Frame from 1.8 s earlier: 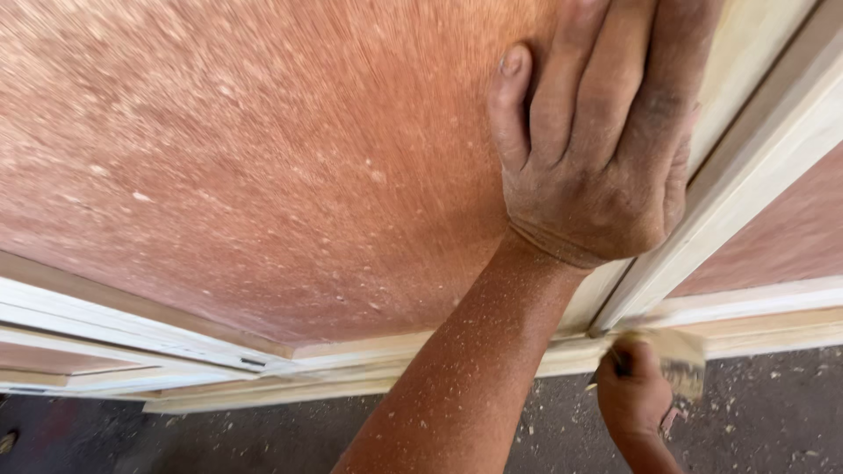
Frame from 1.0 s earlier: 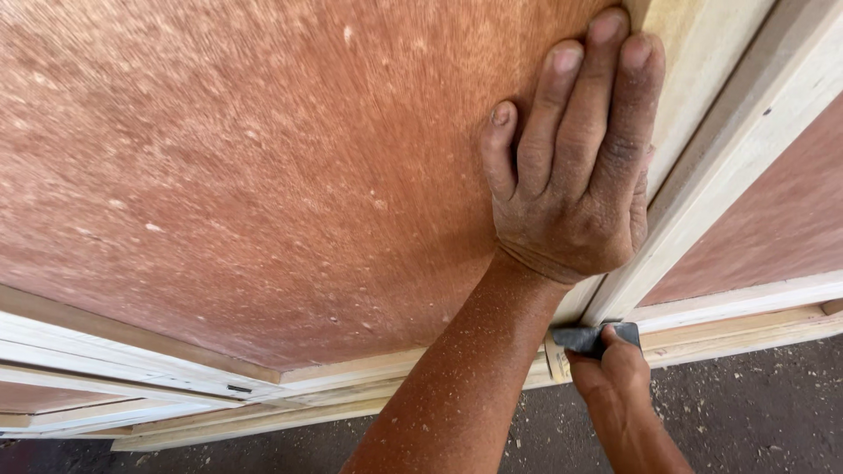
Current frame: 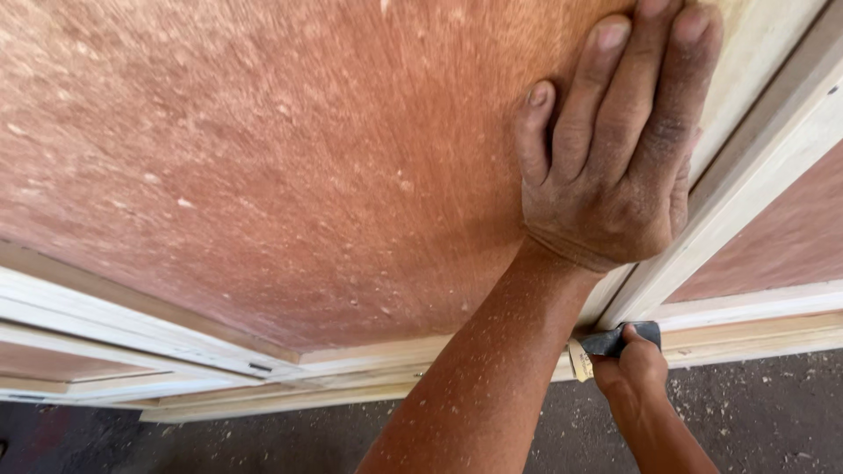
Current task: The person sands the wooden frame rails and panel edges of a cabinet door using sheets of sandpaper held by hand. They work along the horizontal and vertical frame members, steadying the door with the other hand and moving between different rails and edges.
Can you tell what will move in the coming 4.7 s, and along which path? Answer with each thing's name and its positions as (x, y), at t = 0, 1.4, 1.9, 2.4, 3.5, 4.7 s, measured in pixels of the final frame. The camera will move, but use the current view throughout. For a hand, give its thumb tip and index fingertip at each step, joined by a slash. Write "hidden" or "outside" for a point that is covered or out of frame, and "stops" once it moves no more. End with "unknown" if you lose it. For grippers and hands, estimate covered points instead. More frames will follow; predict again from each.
tan and black sandpaper sheet: (611, 341) (598, 350) (609, 350) (616, 345) (608, 346) (664, 319)
left hand: (679, 114)/(693, 34) (681, 111)/(701, 42) (687, 109)/(723, 33) (671, 128)/(741, 52) (651, 143)/(718, 77) (663, 153)/(719, 81)
right hand: (630, 324)/(621, 315) (616, 336)/(607, 322) (624, 338)/(612, 320) (631, 333)/(626, 321) (622, 334)/(622, 327) (624, 327)/(624, 322)

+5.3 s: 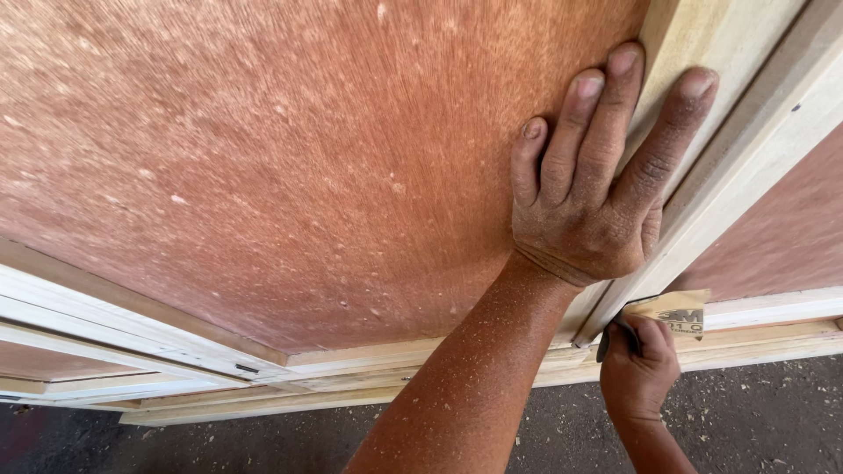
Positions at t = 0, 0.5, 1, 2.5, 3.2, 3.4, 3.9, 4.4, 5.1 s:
tan and black sandpaper sheet: (657, 313) (683, 288) (701, 272) (656, 302) (622, 331) (602, 345) (598, 343) (577, 358) (577, 360)
left hand: (641, 159)/(690, 93) (642, 161)/(685, 93) (630, 178)/(679, 92) (642, 164)/(705, 96) (642, 155)/(705, 96) (639, 152)/(701, 96) (640, 155)/(698, 102) (639, 160)/(693, 103) (630, 154)/(712, 98)
right hand: (615, 316)/(617, 316) (631, 300)/(636, 300) (645, 288)/(651, 287) (651, 293)/(679, 289) (622, 321)/(637, 315) (616, 329)/(611, 324) (615, 334)/(609, 326) (587, 350)/(584, 345) (594, 351)/(593, 344)

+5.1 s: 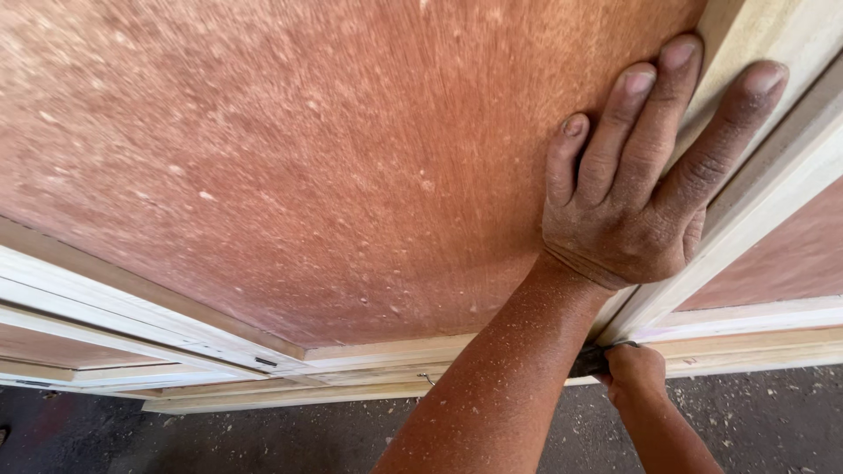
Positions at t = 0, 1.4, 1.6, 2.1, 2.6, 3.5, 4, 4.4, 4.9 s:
tan and black sandpaper sheet: (593, 359) (594, 348) (700, 317) (639, 339) (644, 340) (709, 272) (754, 227) (812, 173) outside
left hand: (660, 150)/(752, 91) (704, 195)/(732, 144) (700, 191)/(733, 142) (714, 194)/(749, 147) (737, 199)/(771, 149) (696, 112)/(749, 20) outside (738, 13)/outside (745, 4)/outside
right hand: (610, 351)/(609, 343) (608, 340)/(604, 326) (698, 340)/(706, 329) (602, 344)/(600, 337) (601, 344)/(600, 339) (643, 262)/(648, 249) (661, 228)/(670, 211) (698, 176)/(716, 164) (737, 121)/(768, 115)

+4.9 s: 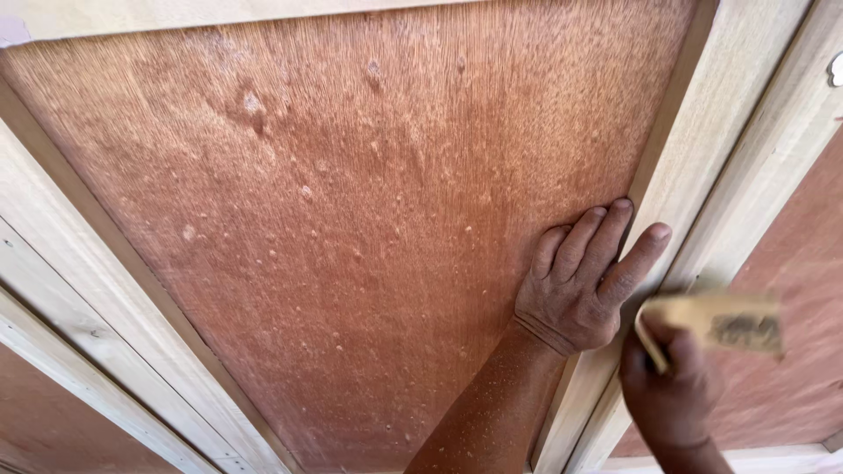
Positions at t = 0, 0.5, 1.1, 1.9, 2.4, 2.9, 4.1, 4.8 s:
tan and black sandpaper sheet: (709, 324) (705, 314) (656, 225) (584, 216) (585, 206) (598, 146) (564, 283) (591, 189)
left hand: (620, 265)/(660, 226) (603, 293)/(634, 257) (560, 263)/(566, 237) (657, 222)/(618, 159) (639, 214)/(615, 160) (665, 155)/(631, 94) (609, 287)/(584, 228) (648, 209)/(624, 148)
right hand: (633, 317)/(649, 317) (633, 316)/(643, 307) (688, 259)/(693, 214) (795, 105)/(830, 30) (733, 93)/(749, 23) (730, 93)/(743, 27) (741, 97)/(749, 31) (739, 101)/(759, 24)

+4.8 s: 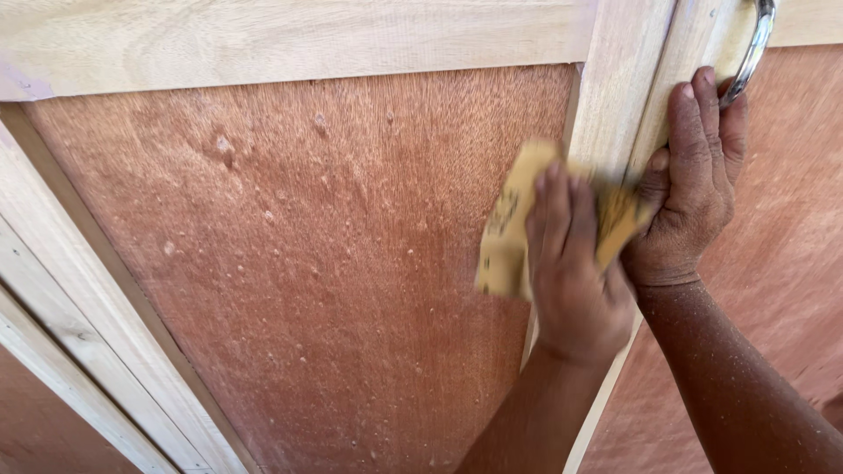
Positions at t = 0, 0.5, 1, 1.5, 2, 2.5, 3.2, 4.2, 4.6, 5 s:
tan and black sandpaper sheet: (551, 221) (562, 186) (541, 260) (533, 318) (535, 354) (551, 321) (519, 407) (535, 356) (576, 219) (580, 204)
left hand: (603, 241)/(578, 185) (613, 192)/(586, 144) (583, 288)/(565, 225) (571, 337)/(547, 284) (574, 384)/(534, 333) (585, 371)/(553, 318) (554, 424)/(516, 374) (565, 378)/(550, 322) (616, 264)/(590, 211) (618, 244)/(592, 198)
right hand: (668, 147)/(683, 83) (663, 137)/(683, 87) (675, 144)/(679, 85) (608, 223)/(647, 175) (603, 270)/(641, 226) (612, 268)/(647, 221) (614, 266)/(646, 220) (619, 280)/(634, 234) (582, 257)/(621, 231) (595, 263)/(632, 232)

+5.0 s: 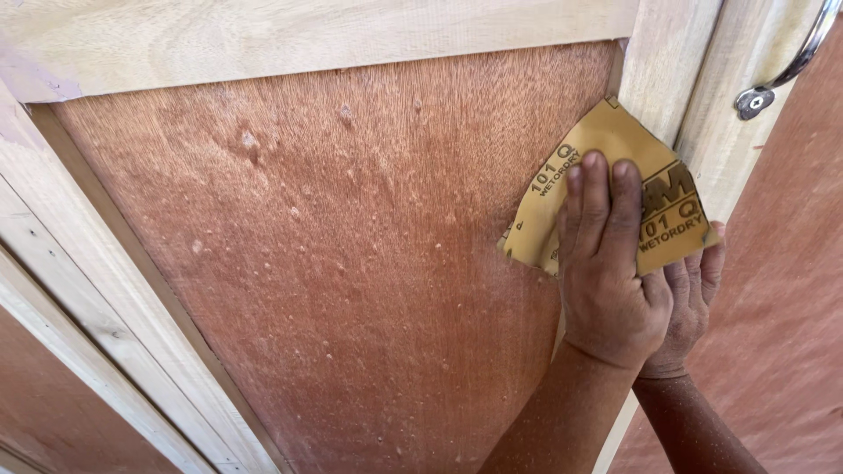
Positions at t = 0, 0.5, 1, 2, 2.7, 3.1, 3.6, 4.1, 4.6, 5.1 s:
tan and black sandpaper sheet: (609, 194) (632, 148) (324, 204) (415, 71) (285, 72) (276, 80) (440, 67) (551, 60) (145, 93) (148, 84)
left hand: (650, 234)/(621, 187) (671, 209)/(644, 157) (378, 263)/(340, 206) (469, 94)/(428, 29) (342, 85)/(306, 16) (324, 94)/(302, 31) (455, 124)/(456, 50) (560, 124)/(589, 47) (194, 85)/(141, 26) (241, 82)/(146, 17)
right hand: (623, 254)/(663, 221) (623, 276)/(664, 245) (634, 181)/(668, 122) (667, 148)/(680, 77) (670, 152)/(684, 77) (676, 146)/(693, 79) (680, 150)/(686, 85) (641, 134)/(680, 77) (629, 138)/(668, 84) (637, 145)/(678, 86)

